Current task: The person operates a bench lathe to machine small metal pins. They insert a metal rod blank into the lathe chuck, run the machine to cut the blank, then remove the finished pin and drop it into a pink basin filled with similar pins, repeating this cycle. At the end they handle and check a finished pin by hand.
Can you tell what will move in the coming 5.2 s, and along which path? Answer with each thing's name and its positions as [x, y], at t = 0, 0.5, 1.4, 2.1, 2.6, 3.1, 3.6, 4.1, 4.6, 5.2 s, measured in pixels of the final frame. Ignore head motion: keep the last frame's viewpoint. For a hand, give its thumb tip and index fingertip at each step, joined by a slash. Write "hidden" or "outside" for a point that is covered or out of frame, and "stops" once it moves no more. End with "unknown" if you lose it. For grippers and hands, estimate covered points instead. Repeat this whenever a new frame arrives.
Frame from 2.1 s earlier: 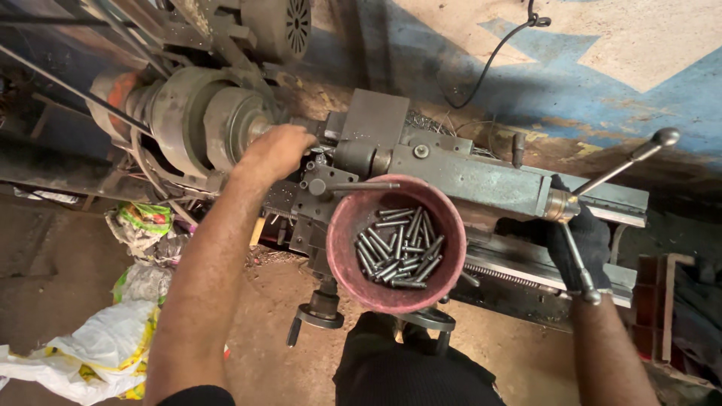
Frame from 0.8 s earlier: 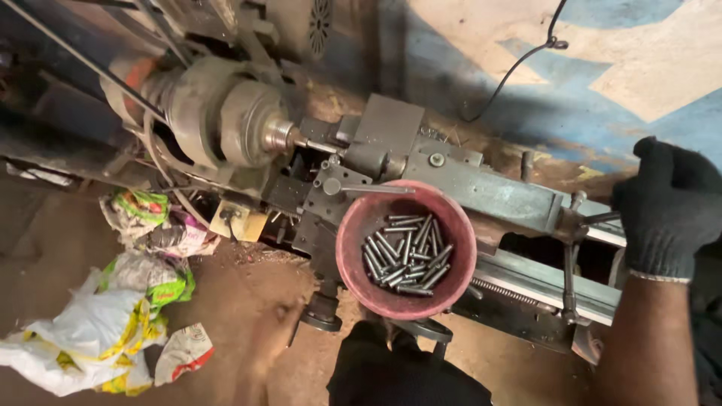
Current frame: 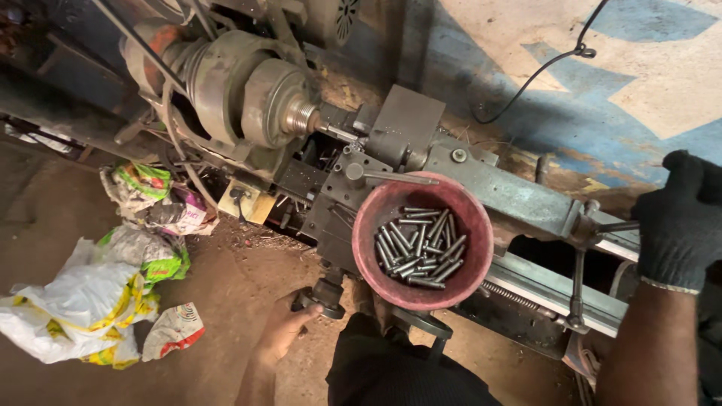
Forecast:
left hand: [322, 308]/[319, 297] [334, 316]/[296, 292] [289, 269]/[283, 268] [440, 235]/[439, 229] [340, 126]/[355, 119] [327, 135]/[337, 134] [331, 134]/[340, 117] [303, 275]/[305, 287] [339, 295]/[336, 291] [319, 303]/[323, 292]
right hand: [656, 187]/[670, 171] [647, 201]/[669, 175] [610, 288]/[579, 296] [576, 252]/[547, 251] [564, 243]/[565, 240] [584, 256]/[587, 259] [675, 319]/[662, 283] [673, 174]/[665, 169] [654, 177]/[659, 168] [667, 163]/[660, 163]

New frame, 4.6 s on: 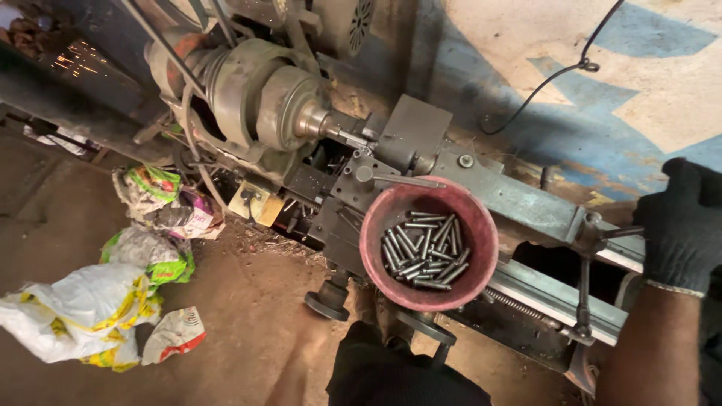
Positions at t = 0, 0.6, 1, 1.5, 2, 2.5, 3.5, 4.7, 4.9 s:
small steel pin: hidden hidden hidden hidden hidden hidden [394, 144] [364, 141] [361, 141]
left hand: [344, 298]/[340, 295] [324, 305]/[328, 295] [344, 317]/[303, 287] [346, 313]/[301, 285] [288, 282]/[299, 285] [311, 268]/[295, 263] [394, 166]/[398, 152] [349, 136]/[351, 137] [345, 140]/[356, 131]
right hand: [657, 186]/[662, 178] [670, 173]/[663, 173] [661, 177]/[666, 170] [651, 192]/[669, 174] [633, 219]/[667, 167] [594, 321]/[587, 316] [572, 260]/[563, 256] [707, 341]/[693, 338] [640, 316]/[653, 315]

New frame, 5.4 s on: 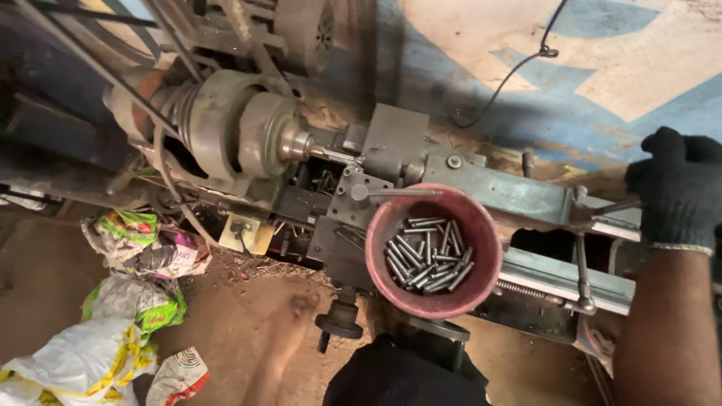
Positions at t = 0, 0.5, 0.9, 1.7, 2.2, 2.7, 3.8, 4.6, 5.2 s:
small steel pin: hidden hidden hidden hidden hidden hidden [388, 225] [346, 156] [346, 159]
left hand: [318, 295]/[315, 299] [370, 327]/[366, 324] [316, 317]/[332, 320] [356, 337]/[311, 314] [288, 301]/[305, 300] [388, 275]/[376, 263] [398, 236]/[404, 223] [335, 157]/[340, 152] [336, 150]/[329, 153]
right hand: [655, 137]/[650, 148] [657, 141]/[640, 149] [657, 145]/[644, 158] [621, 183]/[631, 155] [621, 191]/[654, 159] [630, 251]/[572, 251] [572, 235]/[544, 236] [564, 221]/[565, 221] [619, 273]/[616, 271]

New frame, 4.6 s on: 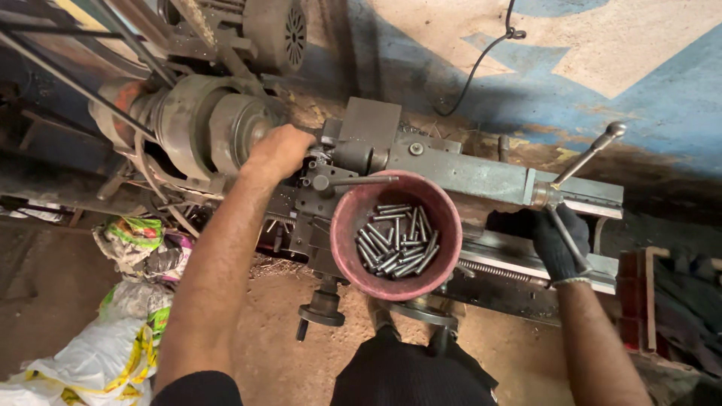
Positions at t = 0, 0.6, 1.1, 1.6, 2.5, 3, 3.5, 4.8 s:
left hand: [306, 152]/[312, 147] [308, 145]/[304, 148] [291, 186]/[283, 168] [300, 295]/[319, 313] [323, 323]/[323, 308] [339, 326]/[296, 305] [285, 318]/[319, 324] [384, 229]/[377, 224]
right hand: [535, 201]/[538, 202] [591, 250]/[591, 248] [632, 266]/[641, 239] [621, 222]/[626, 214] [646, 225]/[622, 217] [618, 203]/[606, 205] [546, 229]/[556, 225] [568, 173]/[564, 147]

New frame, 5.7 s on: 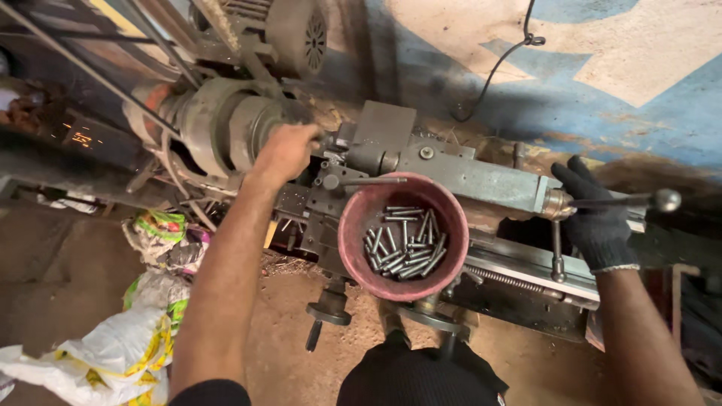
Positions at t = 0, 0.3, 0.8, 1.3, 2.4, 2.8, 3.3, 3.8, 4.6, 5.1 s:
small steel pin: [326, 139] [333, 153] [332, 153] [321, 152] [321, 152] [321, 152] [321, 152] [321, 152] hidden hidden
left hand: [315, 142]/[322, 132] [323, 146]/[323, 148] [318, 149]/[319, 152] [302, 177]/[299, 164] [325, 322]/[321, 304] [345, 327]/[310, 306] [316, 308]/[338, 318] [318, 268]/[307, 261] [331, 155]/[333, 142] [324, 149]/[322, 150]
right hand: [549, 197]/[558, 163] [547, 206]/[555, 171] [612, 217]/[608, 207] [656, 266]/[656, 236] [623, 143]/[630, 143] [621, 128]/[623, 135] [662, 119]/[617, 137] [577, 260]/[576, 254] [553, 222]/[553, 225] [547, 203]/[559, 171]

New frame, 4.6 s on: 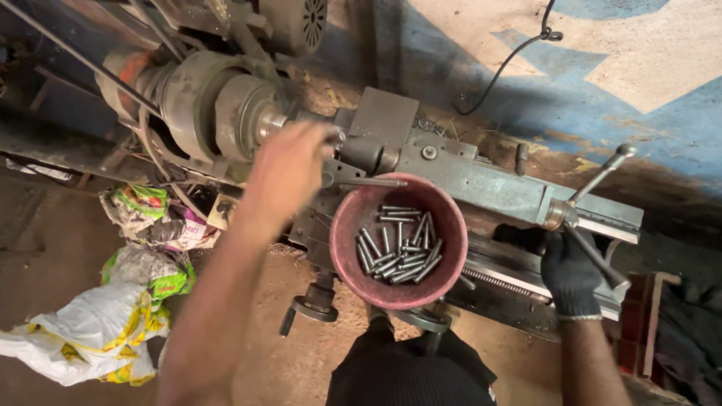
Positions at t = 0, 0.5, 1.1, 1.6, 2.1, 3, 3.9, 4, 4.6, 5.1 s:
small steel pin: [335, 138] [329, 143] [326, 142] [316, 139] [316, 139] [316, 139] [316, 139] [316, 139] hidden hidden
small steel pin: hidden hidden hidden hidden hidden hidden hidden hidden [362, 178] [327, 142]
left hand: [327, 151]/[330, 137] [319, 138]/[317, 139] [309, 143]/[319, 130] [301, 293]/[298, 303] [306, 308]/[316, 291] [310, 295]/[302, 290] [368, 254]/[361, 242] [377, 243]/[377, 241] [355, 180]/[355, 169] [309, 141]/[320, 138]
right hand: [550, 230]/[549, 233] [548, 212]/[564, 181] [656, 294]/[640, 277] [684, 164]/[663, 164] [679, 160]/[653, 164] [658, 161]/[632, 156] [595, 244]/[561, 233] [552, 239]/[533, 238] [546, 237]/[550, 230] [543, 227]/[555, 225]

